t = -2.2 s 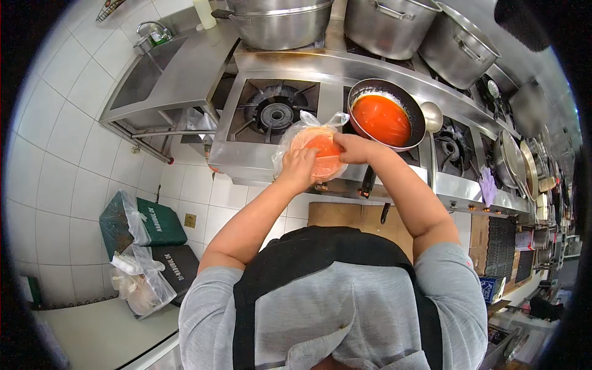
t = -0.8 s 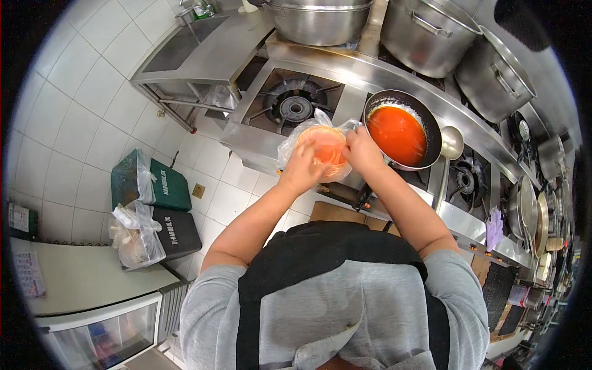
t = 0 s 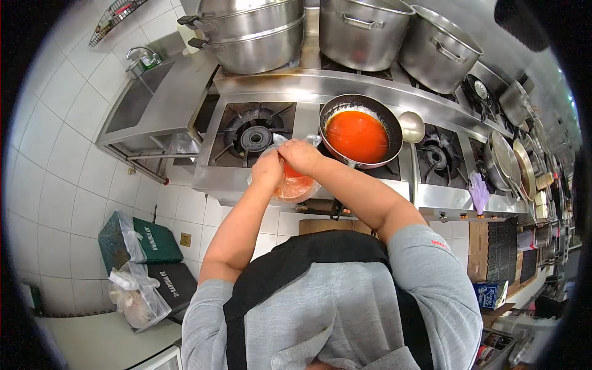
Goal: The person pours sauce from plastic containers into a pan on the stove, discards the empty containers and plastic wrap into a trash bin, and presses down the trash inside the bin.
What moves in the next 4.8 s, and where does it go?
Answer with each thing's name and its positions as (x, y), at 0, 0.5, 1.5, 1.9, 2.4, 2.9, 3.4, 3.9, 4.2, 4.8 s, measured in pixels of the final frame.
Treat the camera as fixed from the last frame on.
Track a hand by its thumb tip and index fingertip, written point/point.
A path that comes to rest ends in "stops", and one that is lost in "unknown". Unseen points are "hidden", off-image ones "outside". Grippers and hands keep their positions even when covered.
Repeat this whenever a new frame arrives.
clear plastic bag wrapping: (290, 174) (287, 177) (290, 177) (289, 176) (288, 173) (284, 174) (279, 180) stops
left hand: (281, 155)/(277, 154) (279, 154)/(275, 154) (274, 148)/(269, 149) (270, 148)/(268, 149) (267, 150)/(265, 151) (257, 160)/(256, 159) (268, 193)/(261, 183) (275, 200)/(268, 190) (285, 201)/(270, 189) (282, 196)/(277, 187)
right hand: (286, 154)/(285, 151) (282, 146)/(283, 142) (279, 144)/(277, 142) (271, 139)/(275, 140) (285, 133)/(285, 126) (285, 151)/(281, 144) (295, 158)/(293, 147) (316, 179)/(306, 170) (315, 178)/(309, 174) (320, 182)/(323, 178)

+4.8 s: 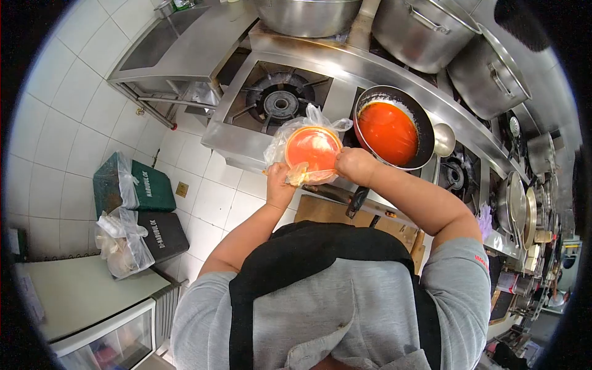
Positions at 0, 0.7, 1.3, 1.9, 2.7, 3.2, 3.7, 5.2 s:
clear plastic bag wrapping: (301, 153) (296, 165) (315, 171) (301, 169) (297, 169) (296, 172) (294, 173) (299, 187)
left hand: (299, 175)/(297, 165) (290, 195)/(295, 170) (296, 149)/(288, 141) (298, 144)/(289, 134) (301, 141)/(293, 144) (298, 143)/(286, 129) stops
right hand: (343, 171)/(346, 167) (341, 186)/(330, 177) (312, 136)/(313, 121) (311, 137)/(308, 124) (320, 136)/(324, 131) (322, 137)/(322, 126) (323, 135)/(322, 121) (338, 152)/(344, 146)

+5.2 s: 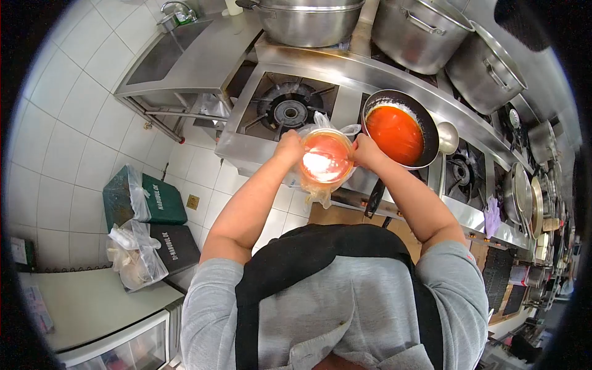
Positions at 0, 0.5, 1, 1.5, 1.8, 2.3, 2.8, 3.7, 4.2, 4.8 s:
round plastic sauce container: (326, 158) (326, 158) (325, 158) (326, 158) (326, 157) (327, 155) (327, 145) (349, 128) (383, 119) (419, 117)
clear plastic bag wrapping: (319, 185) (319, 185) (319, 185) (319, 185) (319, 185) (319, 185) (319, 185) (319, 185) (319, 185) (333, 147)
left hand: (308, 148)/(297, 138) (306, 145)/(297, 140) (306, 145)/(298, 143) (310, 155)/(304, 142) (314, 156)/(309, 141) (309, 150)/(306, 143) (308, 143)/(305, 135) (333, 120)/(333, 108) (366, 138)/(362, 86) (364, 151)/(347, 116)
right hand: (349, 156)/(355, 149) (347, 163)/(350, 165) (350, 160)/(357, 154) (349, 157)/(352, 154) (348, 154)/(351, 151) (348, 145)/(345, 144) (347, 147)/(350, 132) (371, 137)/(368, 111) (407, 120)/(398, 105) (444, 120)/(437, 110)

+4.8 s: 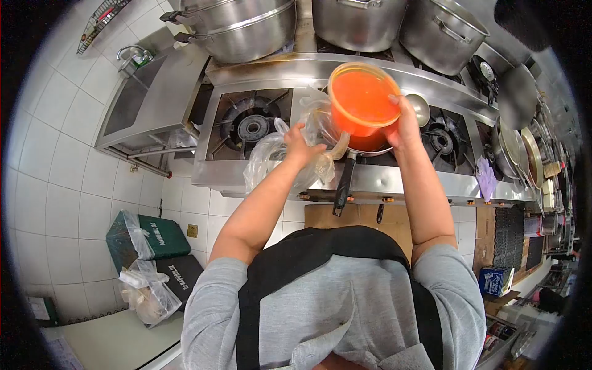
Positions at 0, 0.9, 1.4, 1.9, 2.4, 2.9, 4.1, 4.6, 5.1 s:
round plastic sauce container: (364, 99) (388, 113) (386, 113) (378, 118) (379, 116) (384, 110) (389, 103) (389, 102) (384, 101)
clear plastic bag wrapping: (291, 153) (290, 159) (279, 144) stops
left hand: (324, 148)/(299, 118) (275, 162)/(284, 155) (333, 114)/(332, 107) (356, 115)/(352, 114) (355, 115)/(355, 115) (360, 113)/(360, 112) (371, 113)/(370, 116) (373, 113)/(373, 115) (374, 116)/(370, 111)
right hand: (391, 95)/(383, 86) (408, 104)/(403, 94) (401, 95)/(394, 92) (389, 96)/(385, 102) (386, 95)/(384, 100) (388, 86)/(387, 92) (385, 81)/(385, 76) (381, 72)/(384, 72) (372, 73)/(376, 69)

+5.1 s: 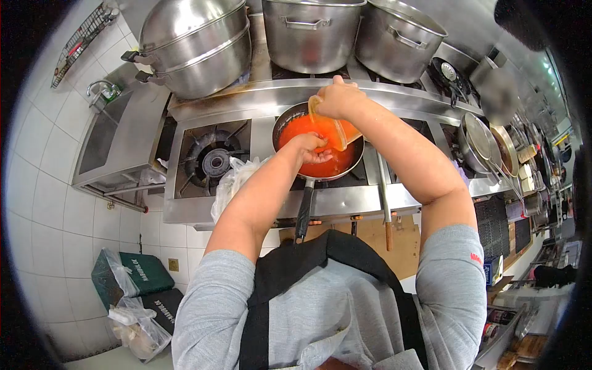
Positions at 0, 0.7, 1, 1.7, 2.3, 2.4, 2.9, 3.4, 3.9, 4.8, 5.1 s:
round plastic sauce container: (336, 124) (332, 118) (332, 116) (328, 116) (327, 118) (326, 118) (325, 124) (324, 123) (319, 120) hidden hidden
left hand: (329, 140)/(325, 135) (328, 134)/(322, 128) (325, 130)/(320, 127) (323, 128)/(313, 118) (321, 127)/(313, 119) (320, 125)/(316, 121) (318, 129)/(316, 126) (319, 129)/(316, 126) (312, 124)/(310, 122) (315, 140)/(301, 116) (189, 152)/(191, 136)
right hand: (319, 100)/(325, 93) (317, 98)/(321, 87) (319, 101)/(316, 86) (311, 99)/(310, 87) (310, 103)/(310, 93) (310, 104)/(309, 92) (310, 111)/(305, 101) (304, 110)/(303, 97) (302, 105)/(302, 93) (362, 108)/(355, 97) (219, 121)/(222, 99)

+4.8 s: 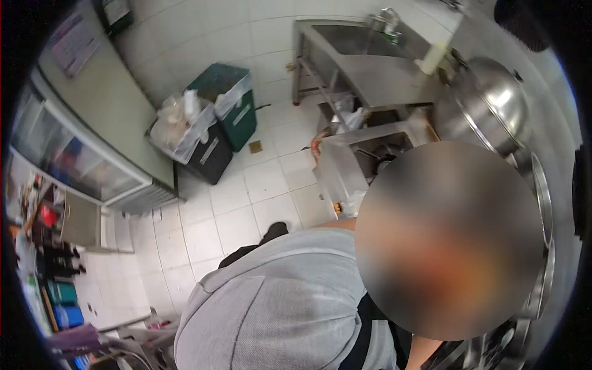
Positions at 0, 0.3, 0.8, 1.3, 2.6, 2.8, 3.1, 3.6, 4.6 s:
round plastic sauce container: hidden hidden (275, 62) (210, 96) stops
clear plastic bag wrapping: (352, 200) (352, 200) (352, 200) (352, 200) (352, 200) (352, 200) (368, 289) (309, 277) (164, 152)
left hand: (451, 269)/(464, 249) (440, 180)/(438, 167) (238, 54)/(239, 53) (194, 60)/(202, 71) (326, 17)/(329, 19) (336, 24)/(336, 24) (339, 39)/(340, 32) (350, 55)/(358, 48) (337, 75)/(353, 74)
right hand: (481, 293)/(484, 283) (470, 203)/(478, 192) (290, 55)/(293, 59) (325, 62)/(324, 67) (397, 55)/(408, 63) (409, 131)/(420, 137) (381, 183)/(390, 210) (304, 179)/(299, 185) (162, 93)/(161, 97)

